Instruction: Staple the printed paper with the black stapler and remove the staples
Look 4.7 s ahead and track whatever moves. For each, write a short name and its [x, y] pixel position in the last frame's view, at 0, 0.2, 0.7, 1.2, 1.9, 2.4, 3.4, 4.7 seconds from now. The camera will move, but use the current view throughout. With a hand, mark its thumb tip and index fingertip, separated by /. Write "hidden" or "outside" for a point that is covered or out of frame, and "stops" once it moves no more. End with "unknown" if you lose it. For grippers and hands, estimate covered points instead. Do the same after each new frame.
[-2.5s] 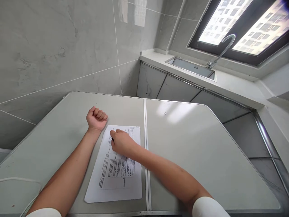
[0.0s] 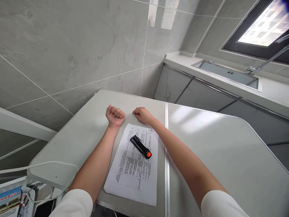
black stapler with orange button: [141, 147] [141, 147] [140, 145] [141, 143] [141, 144] [141, 144] [131, 127] [137, 148]
small metal staple piece: [135, 115] [141, 115] stops
left hand: [110, 104]/[112, 115] [113, 104]/[114, 115] [130, 109]/[126, 116] [134, 117]/[137, 120] [124, 114]/[129, 116] [125, 115]/[129, 116] [114, 114]/[120, 113] [116, 114]/[121, 113]
right hand: [136, 116]/[132, 116] [143, 115]/[139, 112] [141, 152]/[142, 143] [143, 147]/[141, 141] [156, 143]/[163, 153] [156, 141]/[159, 151] [130, 134]/[122, 133] [135, 148]/[134, 139]

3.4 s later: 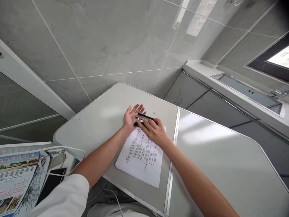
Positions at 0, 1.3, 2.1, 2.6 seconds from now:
black stapler with orange button: [145, 121] [147, 140] stops
small metal staple piece: [154, 113] [154, 113] [150, 110] [136, 117]
right hand: [145, 126]/[137, 124] [147, 139]/[147, 132] [149, 113]/[148, 109] [139, 117]/[134, 114]

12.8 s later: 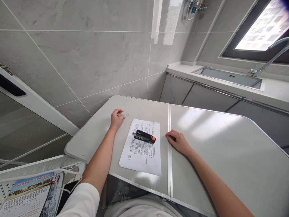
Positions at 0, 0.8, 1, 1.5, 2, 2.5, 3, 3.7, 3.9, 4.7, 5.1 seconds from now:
printed paper: [142, 146] [142, 146] [142, 146] [142, 146] [142, 146] [142, 145] [141, 144] [141, 145] [142, 146] [159, 150] [164, 150]
left hand: [123, 115]/[123, 112] [126, 118]/[126, 116] [126, 118]/[128, 117] [136, 114]/[138, 115] [140, 118]/[141, 120] [138, 115]/[139, 118] [138, 114]/[139, 117] [140, 118]/[138, 117] [140, 118]/[137, 117] [146, 125]/[145, 123] [152, 133]/[151, 130]
right hand: [169, 136]/[166, 138] [169, 136]/[166, 138] [169, 136]/[166, 138] [163, 137]/[162, 137] [159, 135]/[160, 130] [157, 133]/[160, 128] [157, 129]/[157, 133] [157, 129]/[157, 133] [158, 129]/[158, 134] [175, 132]/[174, 137] [179, 133]/[178, 134]

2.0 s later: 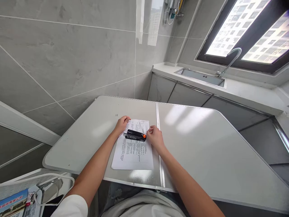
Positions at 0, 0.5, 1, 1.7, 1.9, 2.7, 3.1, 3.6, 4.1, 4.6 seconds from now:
black stapler with orange button: [135, 136] [135, 136] [135, 136] [135, 136] [135, 136] [135, 136] [135, 136] [151, 137] stops
printed paper: [134, 145] [133, 144] [132, 144] [132, 145] [134, 146] [150, 147] [154, 147] stops
left hand: [129, 118]/[130, 121] [128, 116]/[129, 119] [127, 114]/[128, 117] [130, 118]/[128, 117] [129, 119]/[127, 117] [136, 125]/[135, 122] [142, 132]/[141, 129] [145, 137]/[144, 132] [143, 138]/[144, 136] [145, 135]/[142, 133]
right hand: [149, 133]/[149, 128] [147, 131]/[149, 126] [147, 127]/[147, 132] [147, 128]/[147, 131] [148, 128]/[148, 132] [163, 128]/[162, 133] [166, 129]/[166, 130] [151, 139]/[150, 134] stops

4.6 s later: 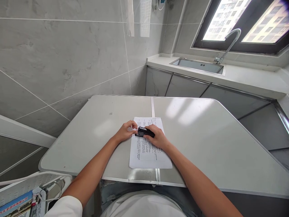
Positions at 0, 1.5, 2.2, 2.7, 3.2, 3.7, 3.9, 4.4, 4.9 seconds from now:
black stapler with orange button: [145, 133] [128, 136] [117, 134] [119, 134] [119, 134] [116, 135] [124, 134] [131, 141] [137, 138]
printed paper: [150, 143] [129, 147] [117, 145] [117, 145] [117, 145] [117, 145] [123, 144] [128, 153] [131, 150]
left hand: [138, 131]/[136, 130] [112, 118]/[113, 114] [102, 110]/[108, 108] [103, 110]/[107, 110] [103, 112]/[105, 111] [98, 113]/[100, 113] [99, 112]/[101, 113] stops
right hand: [144, 136]/[143, 131] [127, 139]/[126, 134] [117, 132]/[116, 124] [169, 113]/[169, 119] [146, 126]/[145, 123] [123, 141]/[123, 136] [131, 140]/[129, 138] [140, 143]/[137, 137] [146, 140]/[143, 134]

